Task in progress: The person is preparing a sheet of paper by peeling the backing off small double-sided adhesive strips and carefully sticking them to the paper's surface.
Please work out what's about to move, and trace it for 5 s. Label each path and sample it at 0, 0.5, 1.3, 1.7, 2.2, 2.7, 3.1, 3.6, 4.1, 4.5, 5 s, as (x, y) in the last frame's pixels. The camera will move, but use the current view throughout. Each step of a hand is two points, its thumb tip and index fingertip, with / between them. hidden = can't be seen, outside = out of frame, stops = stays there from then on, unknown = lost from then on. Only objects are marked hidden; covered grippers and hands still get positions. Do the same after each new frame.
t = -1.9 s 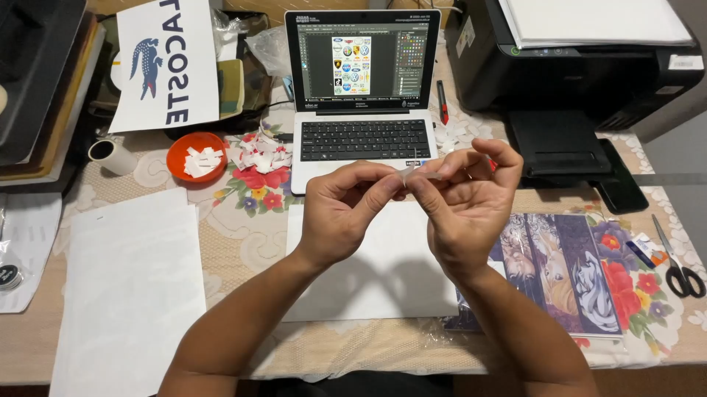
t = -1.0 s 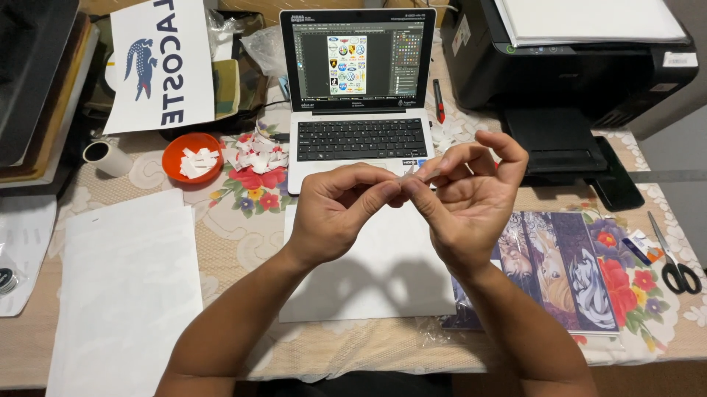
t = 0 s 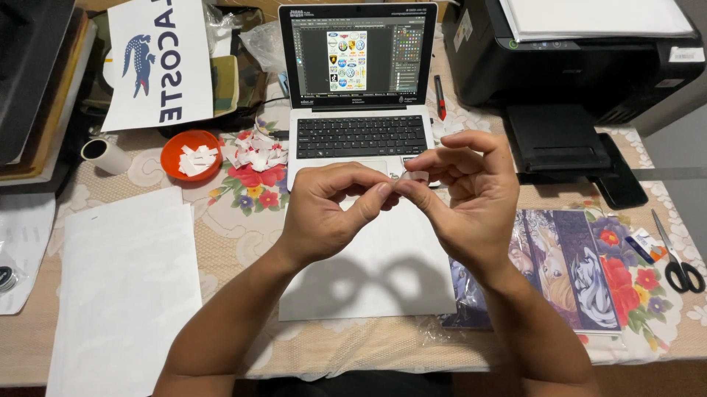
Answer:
small translucent adhesive strip: (409, 178) (400, 179) (402, 181) (404, 181) (417, 189) (408, 190) (403, 191) (403, 190) (401, 183) (397, 182) (402, 175)
left hand: (388, 189)/(396, 189) (385, 182)/(389, 186) (392, 190)/(396, 192) (392, 190)/(401, 190) (391, 196)/(405, 195) (394, 200)/(397, 200) (391, 196)/(394, 199) (384, 185)/(383, 195) (381, 184)/(384, 195) (377, 178)/(385, 193) (374, 178)/(383, 192)
right hand: (398, 184)/(445, 146) (400, 194)/(437, 152) (397, 189)/(437, 151) (402, 187)/(442, 154) (402, 192)/(451, 159) (399, 194)/(438, 155) (403, 188)/(423, 161) (400, 189)/(409, 161) (390, 196)/(410, 163) (391, 192)/(406, 171) (393, 192)/(402, 180)

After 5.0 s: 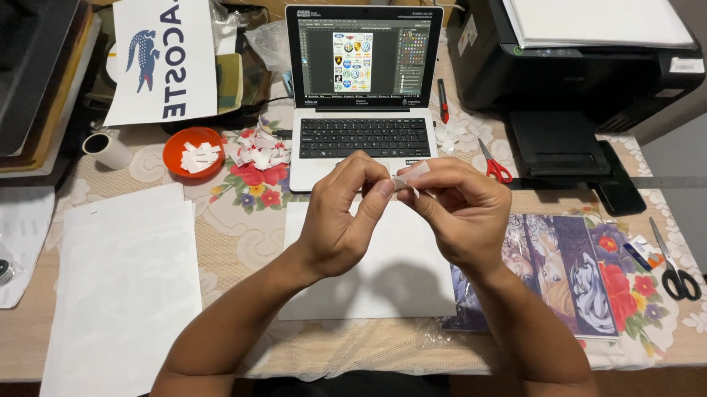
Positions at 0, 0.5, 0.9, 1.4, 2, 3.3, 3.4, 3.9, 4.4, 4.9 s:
small translucent adhesive strip: (409, 176) (410, 177) (409, 176) (410, 174) (410, 181) (418, 183) (423, 186) (414, 199) (416, 190) (418, 199)
left hand: (382, 179)/(389, 194) (389, 183)/(397, 197) (390, 184)/(395, 194) (391, 184)/(395, 194) (392, 188)/(397, 197) (388, 190)/(393, 203) (393, 194)/(397, 206) (403, 205)/(407, 215) (399, 199)/(401, 206) (406, 205)/(407, 216)
right hand: (399, 193)/(408, 182) (404, 191)/(415, 183) (405, 185)/(415, 181) (410, 181)/(418, 178) (419, 180)/(422, 180) (394, 196)/(388, 183) (400, 193)/(394, 183) (433, 179)/(414, 186) (440, 172)/(421, 184) (438, 172)/(414, 197)

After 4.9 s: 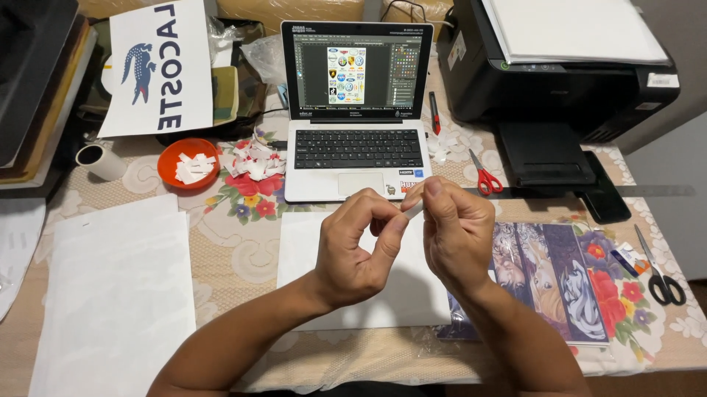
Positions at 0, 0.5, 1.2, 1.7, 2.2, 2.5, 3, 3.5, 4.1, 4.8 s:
small translucent adhesive strip: (413, 210) (410, 204) (409, 194) (404, 199) (425, 190) (403, 199) hidden hidden hidden hidden
left hand: (401, 216)/(403, 227) (406, 228)/(399, 205) (394, 195)/(400, 209) (395, 203)/(407, 214) (377, 191)/(388, 186) (394, 204)/(398, 206) (246, 151)/(251, 147) (180, 166)/(181, 160) (237, 174)/(242, 166) (245, 168)/(249, 158)
right hand: (432, 183)/(409, 207) (431, 175)/(425, 198) (404, 199)/(400, 194) (417, 178)/(407, 200) (447, 165)/(437, 187) (417, 180)/(414, 200) (420, 197)/(413, 206) (410, 222)/(410, 228) stops

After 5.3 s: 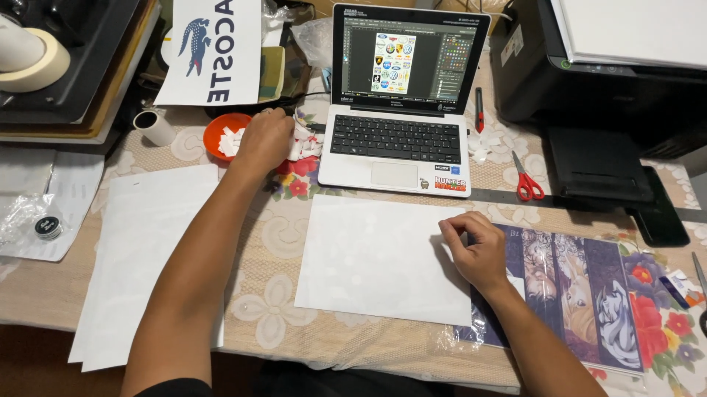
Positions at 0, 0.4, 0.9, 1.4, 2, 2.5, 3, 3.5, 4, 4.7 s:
white paper sheet: (386, 258) (386, 258) (386, 258) (386, 258) (386, 258) (386, 258) (386, 258) (386, 258) (386, 266) (407, 136)
left hand: (288, 137)/(289, 135) (279, 126)/(284, 119) (284, 125)/(286, 112) (278, 117)/(274, 114) (277, 128)/(278, 123) (286, 121)/(275, 123) (291, 171)/(294, 170) (274, 192)/(282, 194) (324, 208)/(320, 181) (289, 228)/(347, 158)
right hand: (444, 221)/(442, 226) (443, 221)/(441, 227) (442, 222)/(442, 227) (441, 223)/(441, 228) (441, 224)/(441, 229) (441, 224)/(440, 229) (441, 221)/(442, 222) (432, 241)/(451, 203) (458, 229)/(466, 200) (516, 188)/(535, 183)

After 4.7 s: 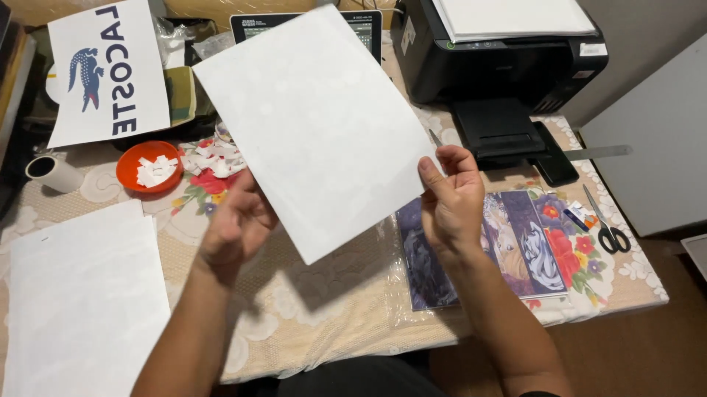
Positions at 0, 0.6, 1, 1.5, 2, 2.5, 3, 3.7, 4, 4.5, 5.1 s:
white paper sheet: (317, 130) (275, 99) (288, 103) (298, 104) (293, 105) (299, 105) (299, 104) (304, 111) (306, 106) (305, 114) (309, 116)
left hand: (220, 242)/(269, 163) (339, 173)/(331, 145) (366, 157)/(354, 128) (380, 169)/(356, 141) (381, 173)/(354, 144) (383, 175)/(356, 143) (380, 177)/(355, 144) (384, 170)/(360, 137) (385, 173)/(363, 141) (382, 171)/(360, 137) (384, 179)/(366, 151)
right hand: (425, 158)/(440, 151) (357, 171)/(417, 132) (369, 177)/(394, 169) (380, 185)/(396, 195) (376, 186)/(397, 201) (374, 195)/(399, 194) (373, 194)/(396, 200) (375, 191)/(399, 188) (381, 186)/(398, 193) (380, 187)/(401, 193) (384, 194)/(409, 185)

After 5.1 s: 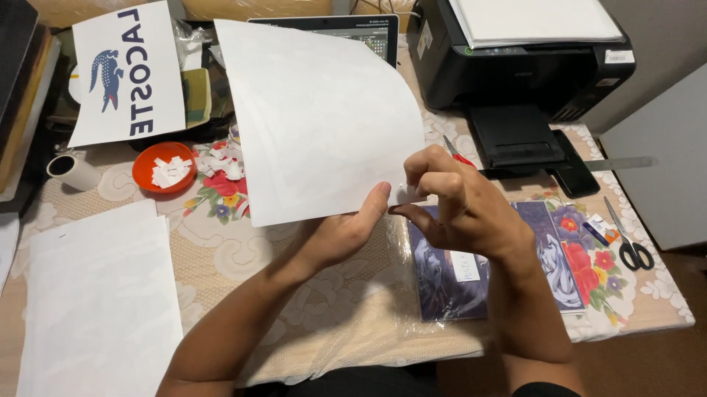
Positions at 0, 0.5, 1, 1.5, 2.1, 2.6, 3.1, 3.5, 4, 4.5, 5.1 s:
white paper sheet: (323, 121) (325, 117) (324, 117) (302, 122) (276, 130) (265, 125) (325, 141) (336, 139) (376, 218) (381, 225) (371, 228)
small translucent adhesive strip: hidden hidden hidden hidden hidden (377, 180) (406, 163) (428, 150) (454, 134) (434, 212) (404, 207)
left hand: (397, 187)/(379, 158) (401, 197)/(387, 152) (398, 169)/(380, 151) (373, 163)/(367, 142) (351, 165)/(341, 141) (325, 160)/(347, 170) (342, 156)/(349, 160) (354, 176)/(360, 179) (400, 267)/(411, 283) (439, 307)/(440, 326) (248, 210)/(241, 200)
right hand: (397, 202)/(423, 195) (400, 193)/(418, 197) (400, 186)/(408, 197) (397, 194)/(405, 199) (384, 197)/(396, 198) (388, 183)/(383, 181) (376, 172)/(377, 167) (414, 148)/(412, 147) (461, 144)/(465, 140) (453, 197)/(453, 209) (411, 213)/(411, 203)

